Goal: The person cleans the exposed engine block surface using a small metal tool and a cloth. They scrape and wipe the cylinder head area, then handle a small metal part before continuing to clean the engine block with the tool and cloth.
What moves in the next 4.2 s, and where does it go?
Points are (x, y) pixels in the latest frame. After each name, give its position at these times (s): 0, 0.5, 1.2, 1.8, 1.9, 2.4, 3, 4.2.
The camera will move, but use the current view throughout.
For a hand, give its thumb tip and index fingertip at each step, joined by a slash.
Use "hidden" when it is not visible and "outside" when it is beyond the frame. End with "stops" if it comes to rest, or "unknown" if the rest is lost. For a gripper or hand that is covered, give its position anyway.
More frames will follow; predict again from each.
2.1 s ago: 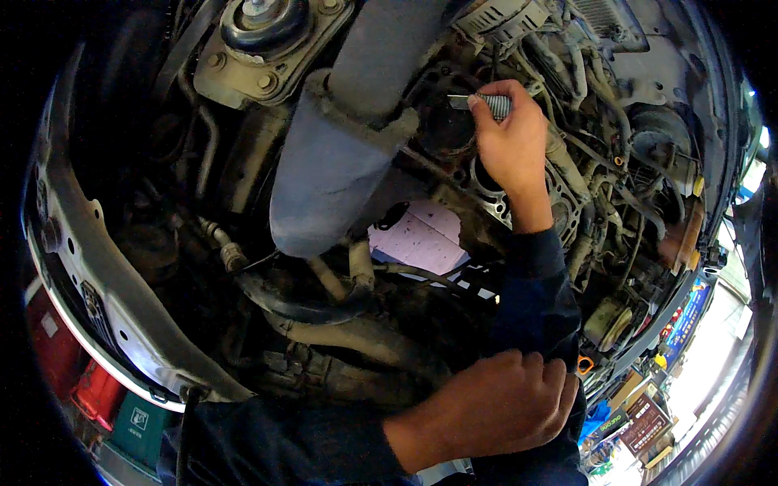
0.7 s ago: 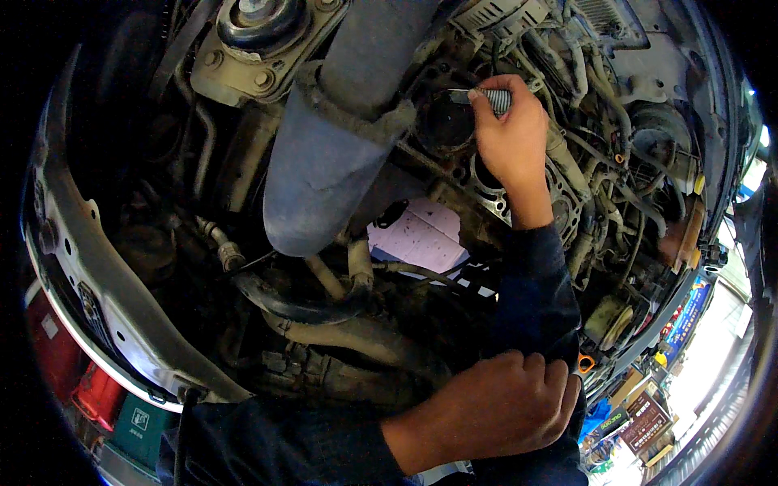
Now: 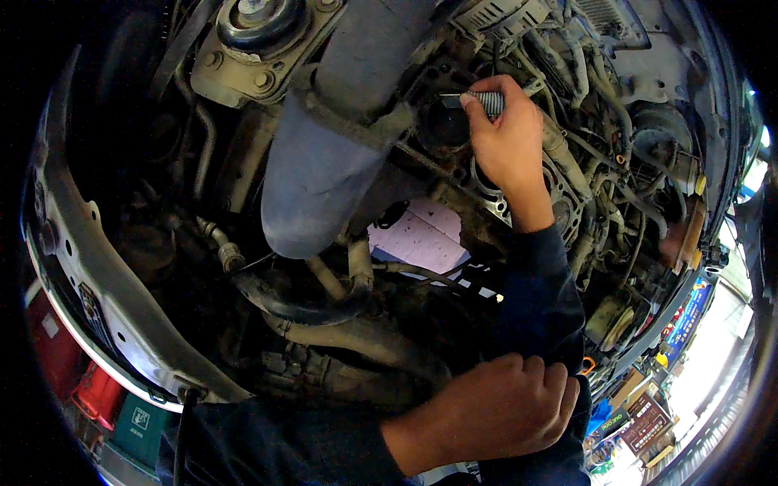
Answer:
metal scraper blade with striped grip: (477, 102) (482, 103) (481, 99) (457, 108) (457, 100) (454, 107) (465, 106) (457, 115)
right hand: (471, 97)/(482, 91) (471, 100)/(481, 95) (469, 99)/(481, 95) (452, 102)/(461, 89) (452, 99)/(460, 86) (451, 111)/(458, 100) (455, 111)/(461, 97) (453, 119)/(456, 104)

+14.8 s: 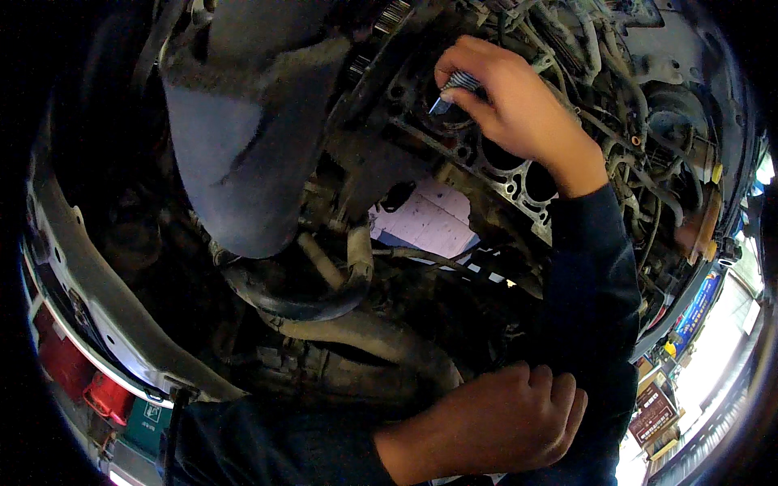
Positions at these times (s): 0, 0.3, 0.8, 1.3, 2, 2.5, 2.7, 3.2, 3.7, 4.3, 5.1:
metal scraper blade with striped grip: (452, 91) (457, 96) (460, 94) (450, 92) (455, 95) (455, 96) (462, 98) (451, 95) (465, 102) (465, 101) (451, 84)
right hand: (453, 95)/(454, 82) (458, 98)/(456, 83) (458, 97)/(459, 84) (453, 97)/(453, 83) (460, 98)/(459, 85) (461, 101)/(461, 87) (462, 99)/(461, 84) (454, 97)/(451, 81) (464, 103)/(462, 87) (466, 103)/(462, 87) (453, 87)/(452, 73)

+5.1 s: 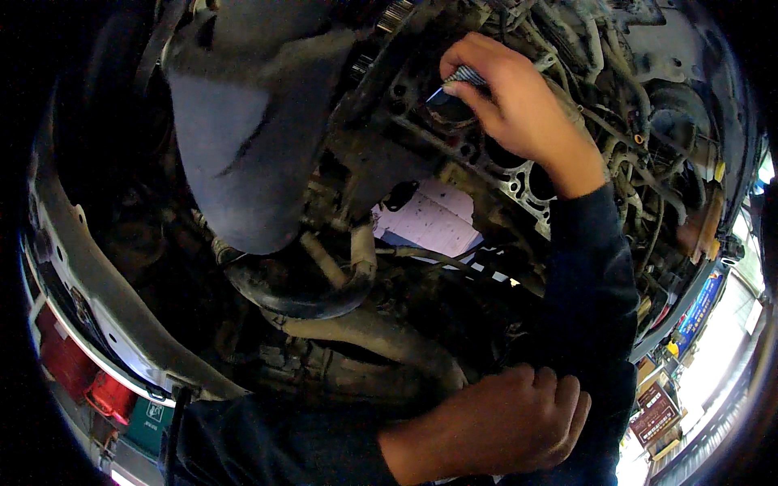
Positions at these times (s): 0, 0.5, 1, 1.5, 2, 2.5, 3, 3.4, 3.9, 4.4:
metal scraper blade with striped grip: (455, 84) (457, 89) (463, 96) (461, 94) (458, 84) (456, 83) (460, 89) (510, 115) (573, 287) (559, 356)
left hand: (552, 413)/(534, 413) (548, 424)/(547, 406) (547, 422)/(541, 408) (556, 412)/(537, 416) (548, 424)/(547, 408) (554, 413)/(535, 420) (558, 418)/(546, 404) (547, 410)/(537, 401) (515, 368)/(506, 338) (507, 353)/(501, 321)
right hand: (457, 87)/(456, 73) (460, 94)/(459, 80) (462, 96)/(461, 81) (460, 95)/(460, 80) (459, 86)/(458, 72) (456, 86)/(456, 70) (459, 92)/(461, 76) (507, 121)/(507, 103) (565, 292)/(579, 277) (553, 363)/(564, 351)

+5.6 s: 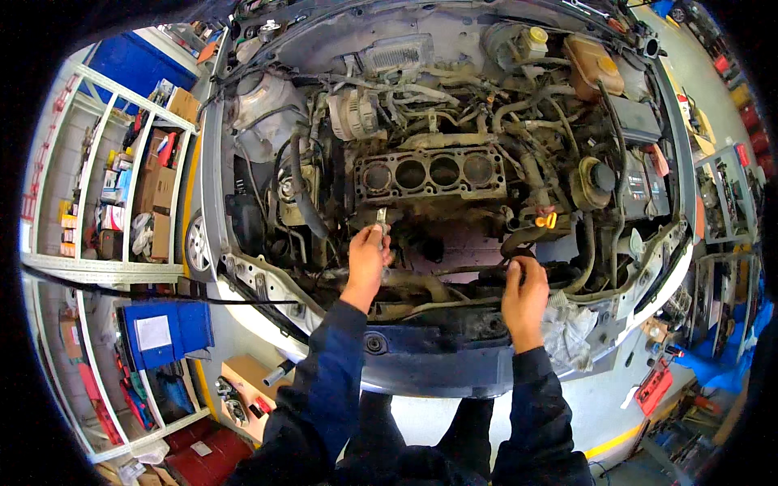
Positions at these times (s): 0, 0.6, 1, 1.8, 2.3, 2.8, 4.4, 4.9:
metal scraper blade with striped grip: (381, 225) (393, 193) (384, 189) stops
left hand: (377, 226)/(389, 229) (390, 187)/(393, 193) (386, 183)/(388, 192) stops
right hand: (514, 265)/(516, 264) (517, 273)/(519, 282) stops

